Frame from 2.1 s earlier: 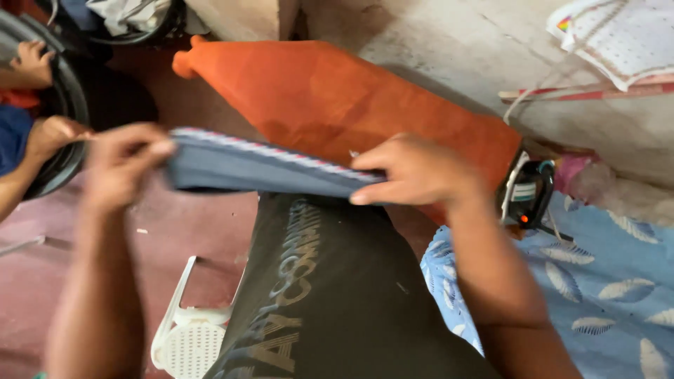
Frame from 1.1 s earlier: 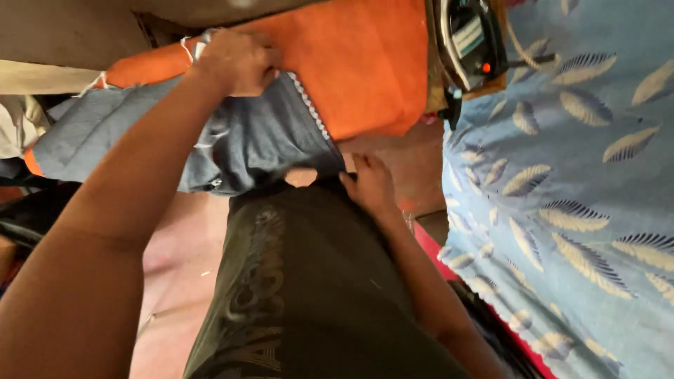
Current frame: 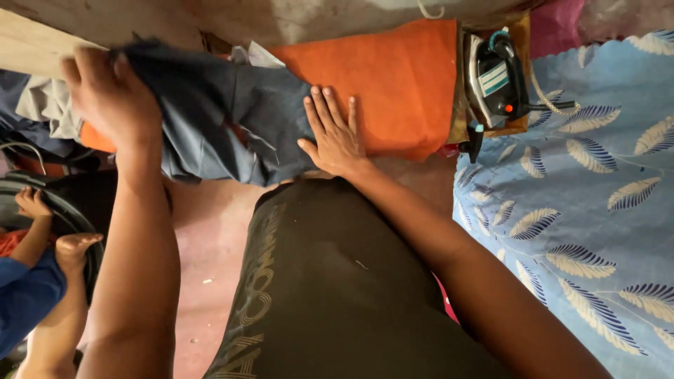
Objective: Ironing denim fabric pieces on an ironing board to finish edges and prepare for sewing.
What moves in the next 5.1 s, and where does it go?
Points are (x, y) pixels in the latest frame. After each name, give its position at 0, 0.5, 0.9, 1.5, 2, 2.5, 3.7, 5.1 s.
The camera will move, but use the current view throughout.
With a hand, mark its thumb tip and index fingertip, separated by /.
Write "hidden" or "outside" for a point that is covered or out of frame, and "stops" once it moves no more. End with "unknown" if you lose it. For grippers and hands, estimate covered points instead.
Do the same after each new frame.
blue-gray denim garment: (216, 118) (208, 118) (210, 124) (226, 131) (226, 135) (228, 132) (229, 129) (211, 133)
black and teal clothes iron: (495, 80) (495, 80) (495, 80) (495, 80) (495, 80) (495, 80) (495, 80) (351, 139)
red spray bottle with black nozzle: (470, 143) (470, 143) (470, 143) (479, 144) (461, 171) (367, 160) (480, 139) (435, 131)
left hand: (125, 63)/(105, 60) (281, 106)/(273, 80) (299, 122)/(293, 88) (312, 123)/(305, 87) (318, 123)/(306, 84) (316, 121)/(306, 83) (317, 127)/(312, 89) (311, 123)/(307, 84)
right hand: (298, 143)/(306, 99) (300, 158)/(308, 109) (308, 167)/(307, 118) (466, 155)/(482, 147) (470, 164)/(481, 157) (342, 132)/(356, 135) (477, 137)/(484, 130) (350, 141)/(362, 119)

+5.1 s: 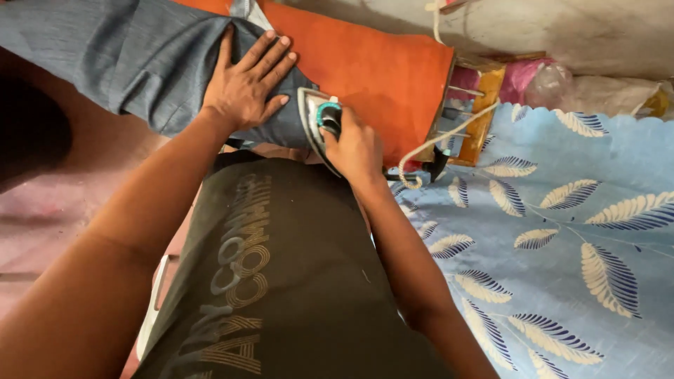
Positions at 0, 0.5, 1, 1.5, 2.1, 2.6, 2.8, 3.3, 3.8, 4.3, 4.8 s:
blue-gray denim garment: (158, 65) (144, 50) (124, 40) (110, 31) (76, 23) (74, 27) (72, 23) (78, 36) (76, 43) (82, 38) (80, 35)
black and teal clothes iron: (326, 128) (322, 108) (310, 99) (289, 76) (270, 67) (263, 39) (266, 42) (283, 82) (308, 108) (330, 130) (296, 91)
left hand: (289, 97)/(296, 52) (281, 85)/(287, 36) (271, 82)/(272, 25) (245, 61)/(234, 16) (229, 55)/(217, 5) (229, 50)/(215, 8) (231, 52)/(217, 9) (230, 51)/(215, 10) (228, 54)/(215, 9) (232, 56)/(222, 12) (230, 51)/(220, 9)
right hand: (325, 130)/(343, 111) (317, 105)/(339, 92) (304, 96)/(323, 85) (283, 81)/(293, 57) (262, 73)/(284, 53) (251, 26)/(278, 19) (252, 31)/(280, 20) (276, 86)/(300, 72) unknown

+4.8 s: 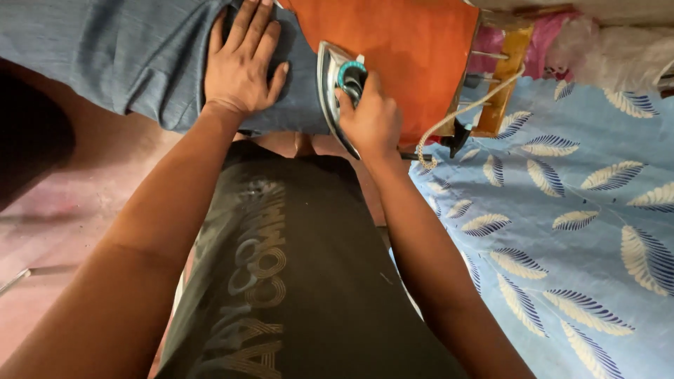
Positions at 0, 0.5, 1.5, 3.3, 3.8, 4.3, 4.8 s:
blue-gray denim garment: (163, 63) (169, 55) (223, 69) hidden outside outside (37, 109)
black and teal clothes iron: (348, 95) (349, 74) (451, 92) (515, 109) (511, 97) stops
left hand: (290, 64)/(278, 23) (294, 64)/(284, 23) (313, 66)/(313, 51) unknown
right hand: (340, 92)/(368, 88) (342, 68)/(368, 64) (458, 85)/(472, 82) (514, 79)/(563, 50) (171, 327)/(91, 252) outside (152, 7)/outside

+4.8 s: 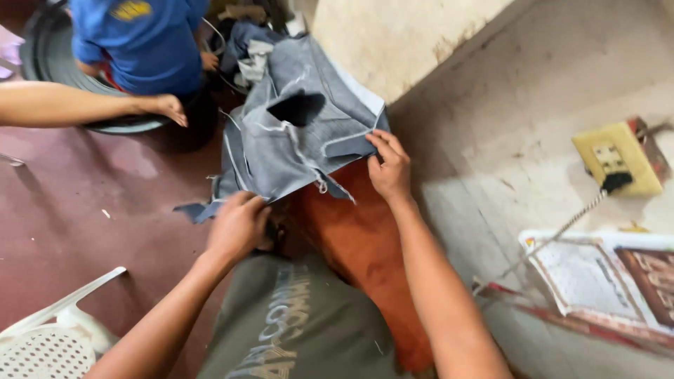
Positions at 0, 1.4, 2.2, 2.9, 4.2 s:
blue-gray denim garment: (295, 132) (325, 195) (355, 184) (363, 189) (354, 178)
red spray bottle with black nozzle: outside outside outside outside (403, 339)
left hand: (268, 209)/(264, 207) (338, 268)/(317, 239) (338, 197)/(351, 189) (351, 203)/(351, 196) (362, 227)/(355, 222)
right hand: (376, 155)/(368, 135) (391, 195)/(404, 175) (417, 276)/(436, 263) outside (412, 316)/(410, 311)

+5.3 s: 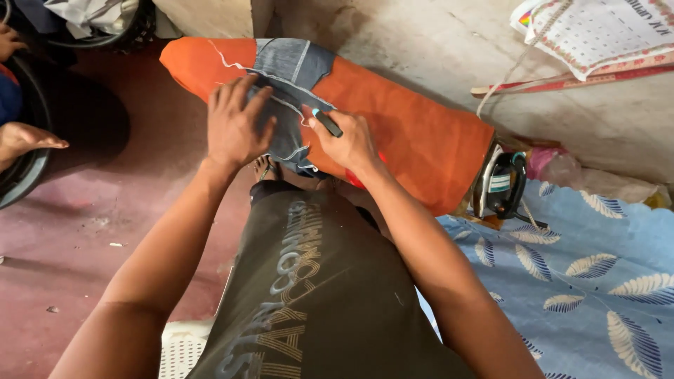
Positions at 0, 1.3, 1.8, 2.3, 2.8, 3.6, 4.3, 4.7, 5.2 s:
blue-gray denim garment: (282, 93) (299, 107) (355, 116) (319, 101) (304, 98) (294, 87) (289, 88) (288, 88) (274, 89)
black and teal clothes iron: (501, 183) (501, 183) (501, 183) (505, 184) (515, 179) (369, 132) (481, 138) (340, 133) (313, 116)
red spray bottle with black nozzle: (350, 151) (468, 235) (469, 219) stops
left hand: (272, 121)/(269, 93) (303, 67)/(285, 57) (354, 67)/(353, 57) (287, 109)/(292, 101) (300, 121)/(309, 114) (282, 127)/(287, 104) (300, 126)/(299, 100) (293, 133)/(291, 102) (279, 126)/(271, 100)
right hand: (309, 121)/(327, 132) (483, 218)/(486, 222) (466, 216)/(476, 215) (516, 176)/(527, 176) (524, 161)/(527, 150) (373, 123)/(374, 103) (468, 144)/(475, 116) (335, 127)/(340, 106) (305, 105)/(309, 84)

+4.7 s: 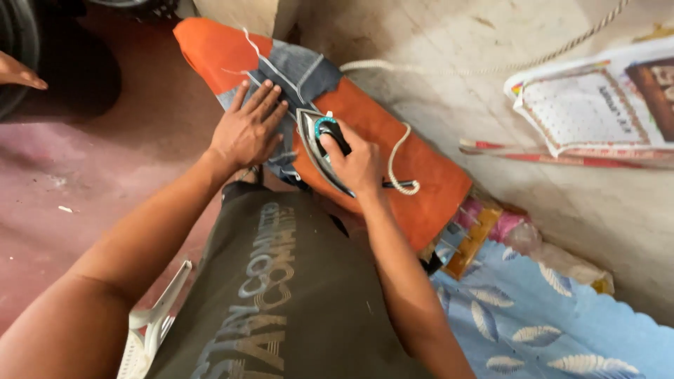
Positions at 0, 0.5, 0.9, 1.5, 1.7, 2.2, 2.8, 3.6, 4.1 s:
blue-gray denim garment: (286, 89) (273, 87) (260, 104) (262, 85) (274, 89) (277, 79) stops
black and teal clothes iron: (326, 145) (305, 122) (290, 99) (292, 114) (308, 130) (303, 119) (260, 67) (277, 84) (280, 93)
left hand: (282, 136)/(287, 105) (269, 125)/(269, 98) (257, 125)/(252, 98) (252, 102)/(248, 88) (268, 86)/(251, 74) (255, 71)/(256, 65) (202, 72)/(197, 59) (181, 92)/(182, 81) (256, 92)/(259, 41)
right hand: (323, 138)/(332, 120) (300, 110)/(308, 92) (281, 85)/(293, 70) (281, 102)/(298, 90) (299, 121)/(312, 109) (295, 112)/(306, 96) (255, 71)/(270, 58) (278, 91)/(290, 77) (285, 100)/(294, 86)

